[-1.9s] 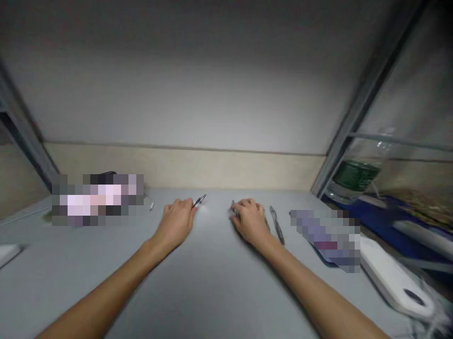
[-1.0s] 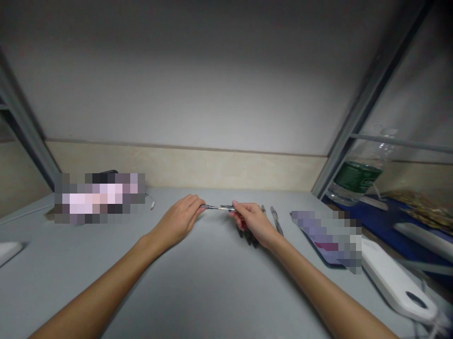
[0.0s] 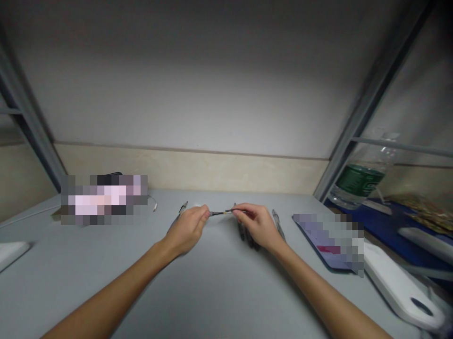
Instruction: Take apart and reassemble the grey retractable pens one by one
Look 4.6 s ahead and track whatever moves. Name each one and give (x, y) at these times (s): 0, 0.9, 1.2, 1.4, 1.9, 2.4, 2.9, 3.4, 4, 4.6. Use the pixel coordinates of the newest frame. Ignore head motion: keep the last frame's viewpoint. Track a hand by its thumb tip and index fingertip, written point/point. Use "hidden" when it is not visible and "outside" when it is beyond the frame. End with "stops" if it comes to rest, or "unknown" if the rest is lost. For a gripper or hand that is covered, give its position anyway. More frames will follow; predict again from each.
grey retractable pen: (221, 213) (218, 208) (222, 207) (222, 206) (221, 207) (221, 207) (222, 208) (222, 208) (222, 199) (224, 203)
left hand: (208, 214)/(209, 223) (198, 197)/(197, 217) (206, 207)/(205, 205) (204, 204)/(203, 206) (203, 203)/(201, 207) (203, 204)/(201, 207) (204, 205)/(202, 207) (203, 204)/(202, 207) (197, 199)/(195, 202) (203, 202)/(200, 205)
right hand: (235, 212)/(231, 216) (237, 210)/(233, 206) (237, 207)/(234, 208) (238, 208)/(234, 205) (236, 212)/(236, 208) (238, 207)/(236, 205) (239, 203)/(235, 218) (239, 206)/(238, 209) (249, 202)/(251, 192) (245, 205)/(248, 197)

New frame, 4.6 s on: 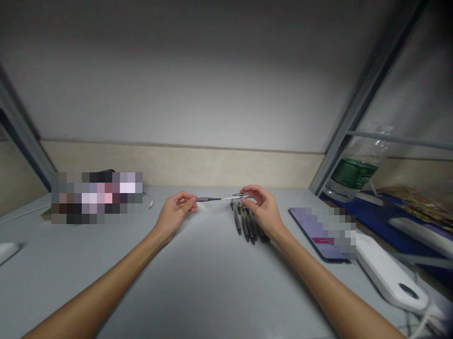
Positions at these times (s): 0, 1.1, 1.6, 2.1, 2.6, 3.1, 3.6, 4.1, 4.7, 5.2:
grey retractable pen: (220, 199) (220, 206) (219, 206) (219, 204) (218, 206) (220, 208) (221, 210) (220, 211) (251, 203) (259, 217)
left hand: (199, 198)/(196, 201) (202, 204)/(200, 204) (200, 204)/(198, 204) (200, 203)/(197, 203) (200, 203)/(197, 204) (204, 207)/(199, 209) (206, 208)/(207, 222) (204, 210)/(205, 218) (212, 219)/(213, 209) (185, 211)/(184, 208)
right hand: (242, 200)/(244, 192) (240, 196)/(230, 199) (238, 199)/(241, 218) (235, 202)/(236, 216) (236, 202)/(238, 222) (235, 203)/(238, 219) (236, 202)/(236, 213) (233, 203)/(235, 219) (259, 185)/(255, 189) (280, 185)/(278, 200)

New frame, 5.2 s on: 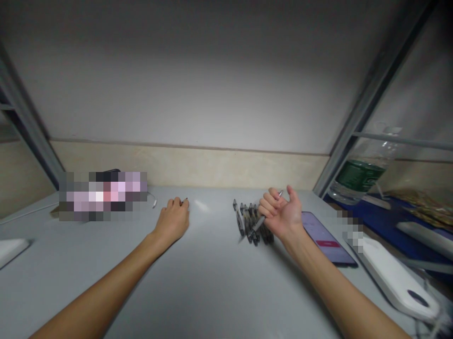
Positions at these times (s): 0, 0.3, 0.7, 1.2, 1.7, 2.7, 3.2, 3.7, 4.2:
grey retractable pen: (181, 205) (187, 208) (189, 209) (190, 209) (190, 209) (197, 205) (212, 207) (220, 201) (226, 211)
left hand: (188, 210)/(187, 207) (181, 213)/(192, 209) (185, 214)/(189, 208) (188, 211)/(186, 212) (188, 211)/(187, 212) (196, 209)/(196, 208) (207, 211)/(209, 211) (206, 206)/(209, 203) (206, 209)/(207, 205)
right hand: (283, 186)/(282, 201) (285, 189)/(285, 201) (286, 192)/(287, 202) (285, 191)/(286, 202) (284, 186)/(279, 197) (227, 220)/(230, 204) (230, 208)/(227, 197) (233, 201)/(235, 214) (236, 210)/(235, 225)

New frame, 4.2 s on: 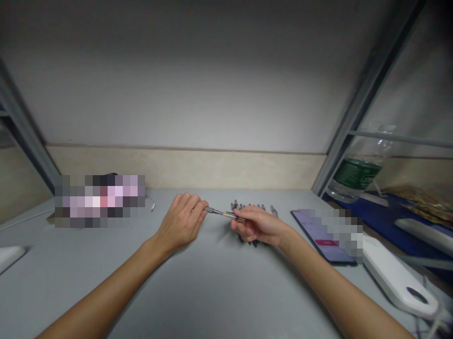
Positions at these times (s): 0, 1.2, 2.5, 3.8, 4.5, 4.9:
grey retractable pen: (222, 214) (217, 212) (219, 202) (220, 202) (219, 196) (220, 202)
left hand: (205, 211)/(205, 208) (202, 209)/(201, 217) (201, 203)/(200, 206) (200, 202)/(199, 206) (194, 198)/(192, 201) (200, 202)/(199, 205)
right hand: (235, 211)/(233, 227) (232, 211)/(230, 222) (236, 203)/(234, 205) (239, 203)/(239, 199) (247, 196)/(247, 191) (239, 203)/(238, 198)

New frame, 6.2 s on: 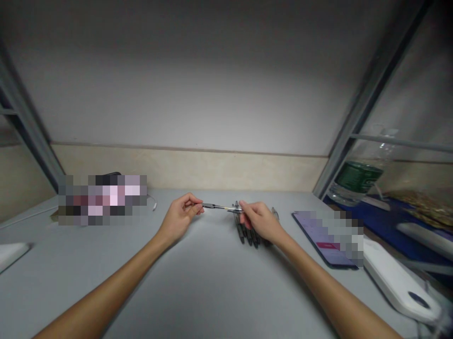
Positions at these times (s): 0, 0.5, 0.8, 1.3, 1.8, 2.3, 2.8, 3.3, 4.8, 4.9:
grey retractable pen: (222, 207) (221, 204) (222, 207) (220, 204) (221, 214) (226, 211) (262, 200) (250, 201) (231, 209) hidden
left hand: (203, 205)/(201, 206) (203, 205)/(201, 206) (203, 205)/(200, 209) (203, 206)/(200, 207) (208, 209)/(204, 217) (214, 212)/(211, 220) (215, 219)/(213, 224) (213, 219)/(210, 226) (210, 217)/(209, 225) (207, 216)/(207, 221)
right hand: (241, 201)/(243, 225) (239, 204)/(237, 217) (239, 209)/(235, 208) (233, 212)/(231, 208) (234, 217)/(228, 216) (239, 206)/(240, 216) (271, 179)/(273, 195) (257, 170)/(260, 187) (232, 186)/(229, 192) unknown

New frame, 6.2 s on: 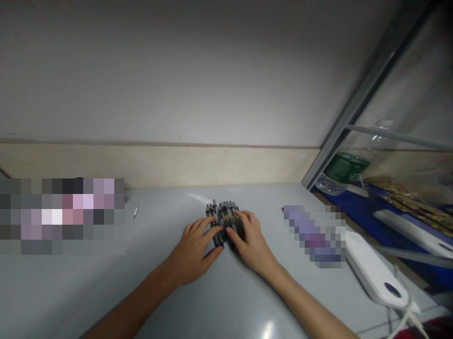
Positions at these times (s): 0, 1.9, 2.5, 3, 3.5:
bunch of grey pens: (224, 221) (229, 223) (220, 226) (215, 224) (196, 210)
left hand: (218, 247)/(224, 229) (204, 229)/(211, 214) (206, 221)/(203, 221) (215, 214)/(215, 209) (211, 213)/(205, 207)
right hand: (231, 229)/(232, 213) (222, 221)/(224, 210) (215, 235)/(211, 219) (208, 234)/(211, 211) (189, 228)/(198, 191)

